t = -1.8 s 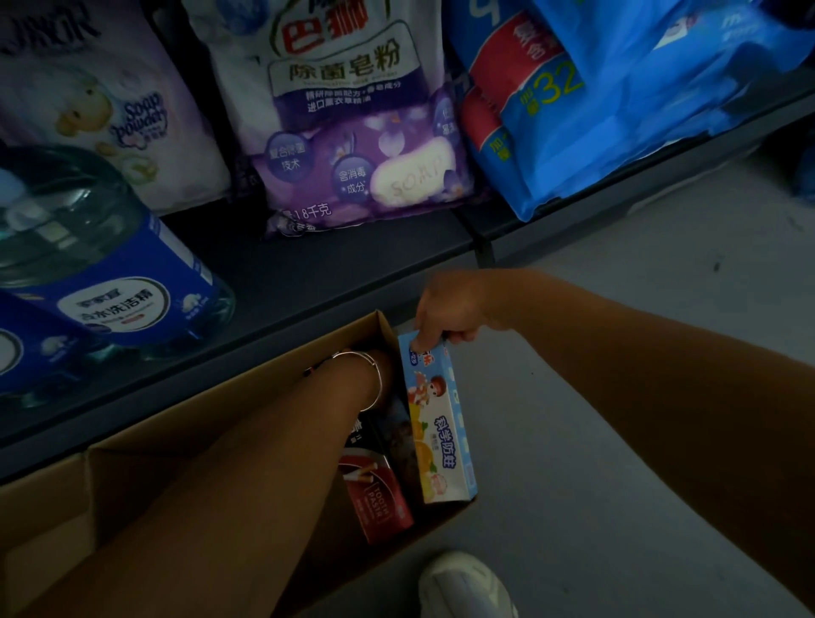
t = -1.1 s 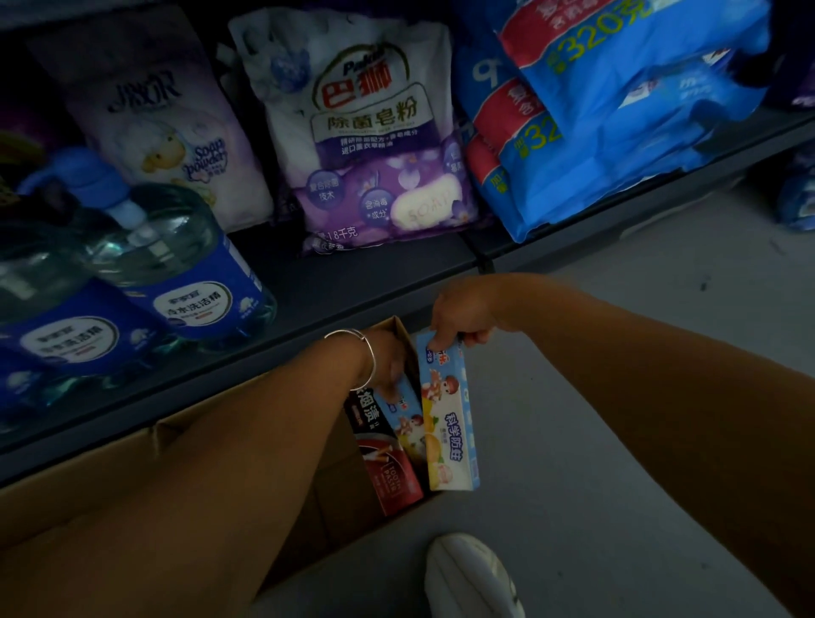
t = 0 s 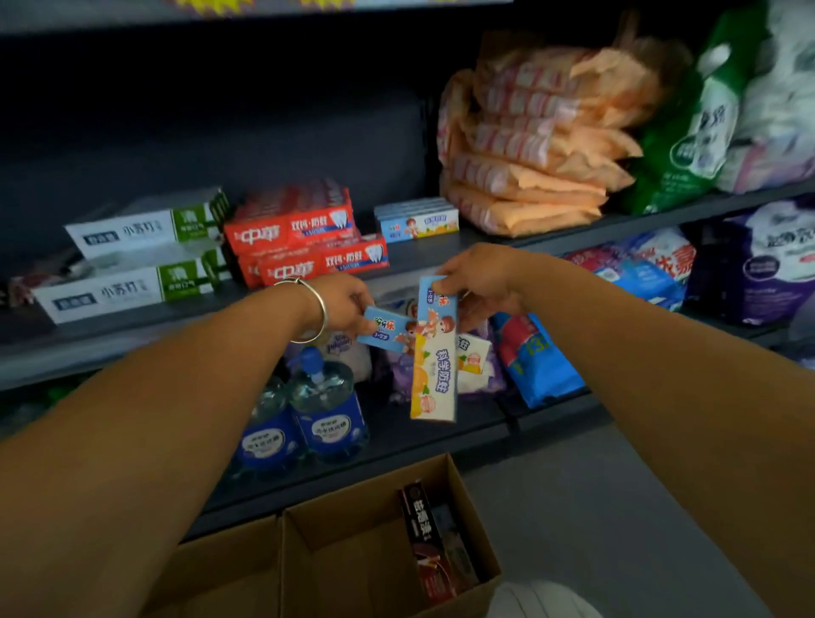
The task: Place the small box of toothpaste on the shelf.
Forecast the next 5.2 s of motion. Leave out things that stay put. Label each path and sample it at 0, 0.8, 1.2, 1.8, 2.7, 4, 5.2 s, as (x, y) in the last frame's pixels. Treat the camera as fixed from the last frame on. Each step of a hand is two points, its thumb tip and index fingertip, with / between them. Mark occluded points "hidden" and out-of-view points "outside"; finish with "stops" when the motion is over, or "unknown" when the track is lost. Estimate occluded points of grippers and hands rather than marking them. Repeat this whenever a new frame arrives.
small blue and yellow children's toothpaste box: (436, 349) (439, 249) (452, 232) (459, 238) (447, 242) (434, 227) (432, 198)
small blue and yellow children's toothpaste box: (410, 338) (407, 211) (418, 197) (429, 215) (421, 230) (413, 224) (425, 220)
left hand: (374, 331)/(373, 317) (369, 212)/(363, 198) (382, 195)/(376, 183) (396, 210)/(387, 205) (386, 234)/(378, 220) (412, 200)/(411, 213) (415, 201)/(398, 191)
right hand: (434, 289)/(429, 286) (440, 189)/(452, 195) (463, 179)/(475, 185) (474, 194)/(485, 198) (465, 201)/(477, 204) (465, 195)/(471, 200) (446, 216)/(448, 199)

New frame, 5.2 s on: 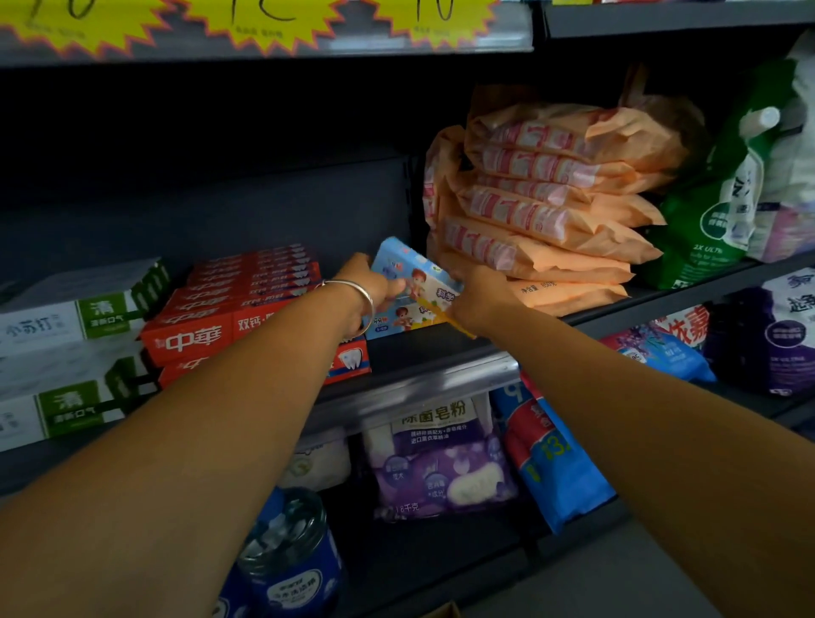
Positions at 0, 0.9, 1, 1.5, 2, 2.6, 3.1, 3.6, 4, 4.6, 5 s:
small blue and yellow children's toothpaste box: (427, 285) (421, 324) stops
left hand: (403, 286)/(381, 269) (387, 333)/(380, 308) (388, 334)/(378, 310) (386, 338)/(370, 309) (386, 330)/(372, 305) (396, 324)/(392, 303) (408, 476)/(403, 418) outside/(411, 569) outside outside outside
right hand: (444, 306)/(445, 282) (469, 315)/(472, 293) (466, 316)/(467, 303) (464, 314)/(468, 302) (463, 319)/(462, 313) (456, 342)/(447, 320) (442, 483)/(430, 435) outside/(440, 575) outside outside outside

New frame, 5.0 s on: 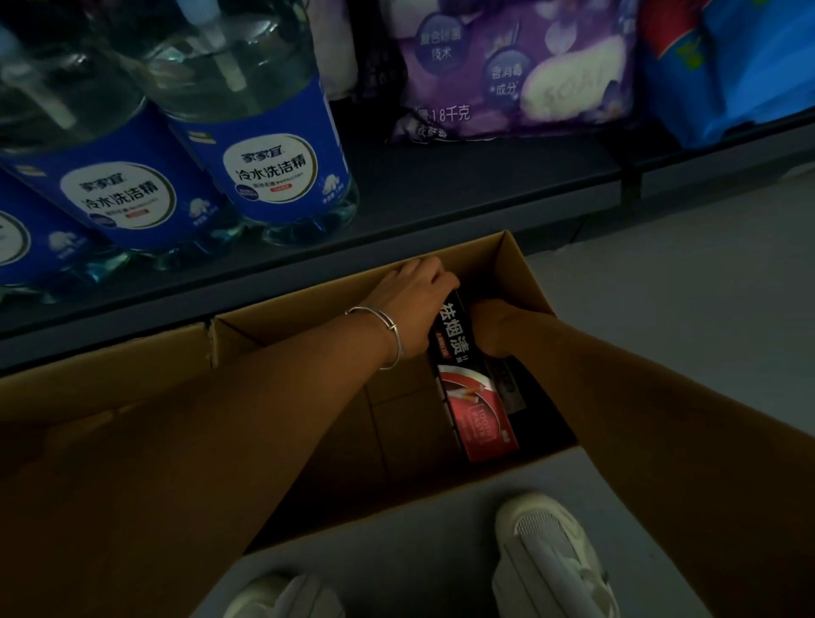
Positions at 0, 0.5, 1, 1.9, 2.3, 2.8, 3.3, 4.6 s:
small blue and yellow children's toothpaste box: (504, 380) (509, 391) (518, 390) (579, 338) outside hidden hidden hidden
left hand: (431, 321)/(462, 271) (432, 323)/(470, 276) (434, 321)/(473, 279) (491, 303)/(495, 250) (613, 146)/(584, 42) unknown
right hand: (464, 335)/(461, 324) (460, 341)/(461, 328) (480, 343)/(472, 325) (527, 274)/(513, 247) (641, 84)/(612, 26) unknown

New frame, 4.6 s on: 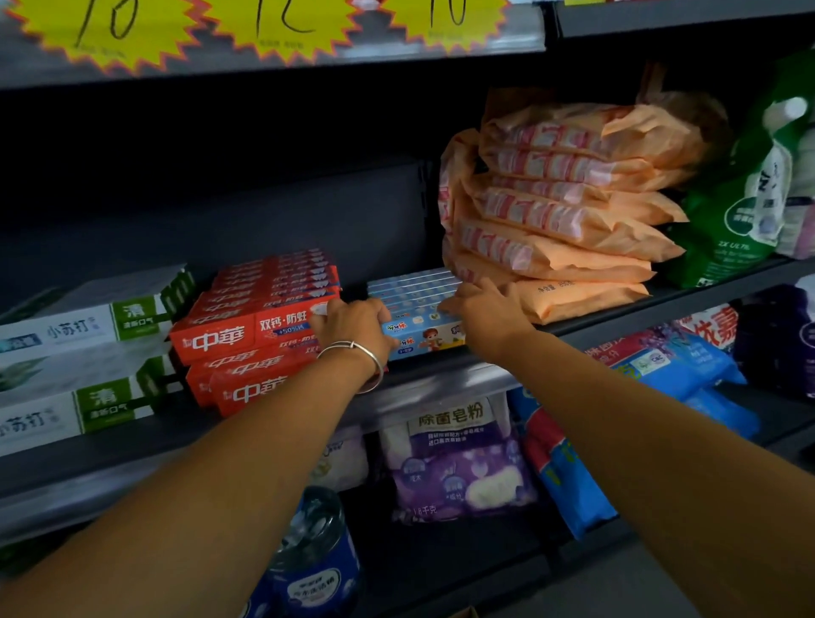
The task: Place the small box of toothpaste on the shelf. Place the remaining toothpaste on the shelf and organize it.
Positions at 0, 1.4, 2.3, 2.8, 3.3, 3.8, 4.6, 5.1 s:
left hand: (396, 332)/(388, 316) (407, 346)/(400, 312) outside/(417, 592) outside outside outside outside outside
right hand: (467, 323)/(435, 299) (451, 346)/(433, 318) outside outside outside outside outside outside

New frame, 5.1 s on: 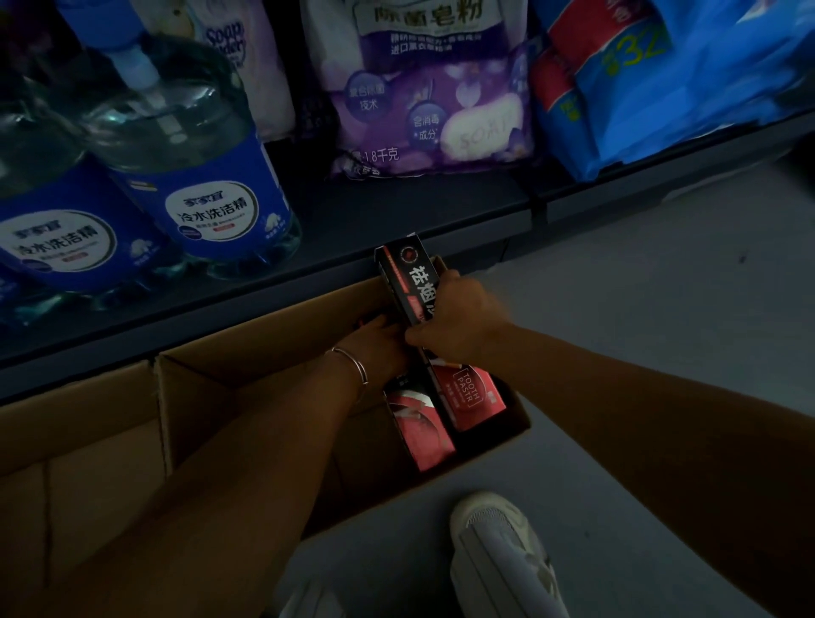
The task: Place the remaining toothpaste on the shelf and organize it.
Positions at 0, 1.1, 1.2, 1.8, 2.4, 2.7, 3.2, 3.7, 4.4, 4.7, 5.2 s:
black and red toothpaste box: (441, 331) (408, 325) (385, 316) hidden hidden hidden hidden hidden hidden hidden hidden
black and red toothpaste box: (411, 401) (319, 358) (297, 345) outside hidden hidden hidden hidden hidden hidden hidden
left hand: (406, 358)/(426, 338) (264, 353)/(303, 295) (234, 344)/(276, 274) outside unknown
right hand: (401, 330)/(434, 285) (357, 318)/(396, 254) (337, 311)/(378, 245) (69, 229)/(126, 87) unknown

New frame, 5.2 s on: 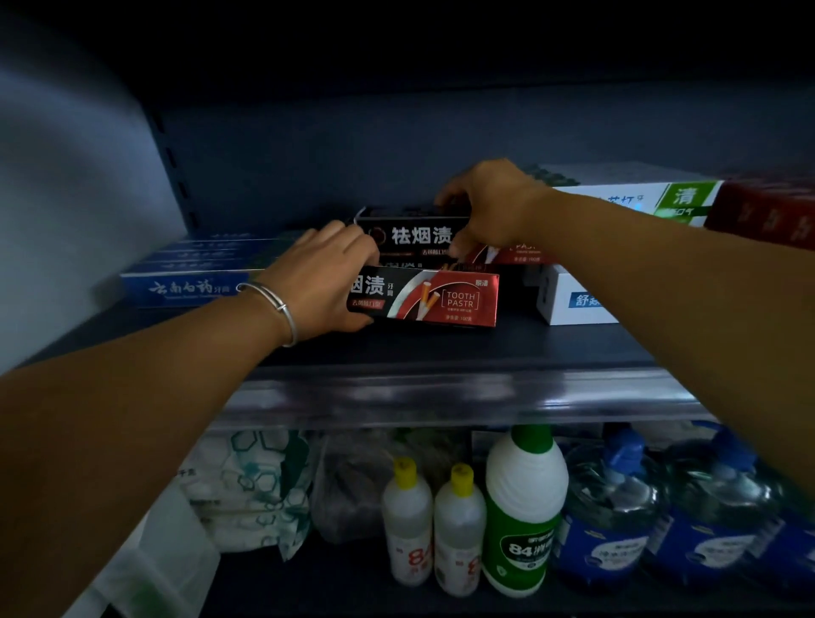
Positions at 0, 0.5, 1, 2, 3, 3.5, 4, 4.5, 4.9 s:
black and red toothpaste box: (452, 237) (413, 259) (403, 261) (411, 255) (421, 256) stops
left hand: (374, 317)/(373, 264) (364, 322)/(362, 267) (368, 324)/(363, 266) (381, 322)/(376, 264) (386, 312)/(383, 261) (381, 302)/(388, 252) (380, 300)/(382, 247) (374, 297)/(383, 252) (350, 277)/(373, 246)
right hand: (450, 258)/(438, 205) (426, 243)/(411, 238) (423, 240)/(416, 238) (487, 236)/(489, 235) (475, 299)/(459, 262) (481, 304)/(469, 257) (487, 278)/(479, 248) (495, 276)/(482, 254) (499, 275)/(480, 246)

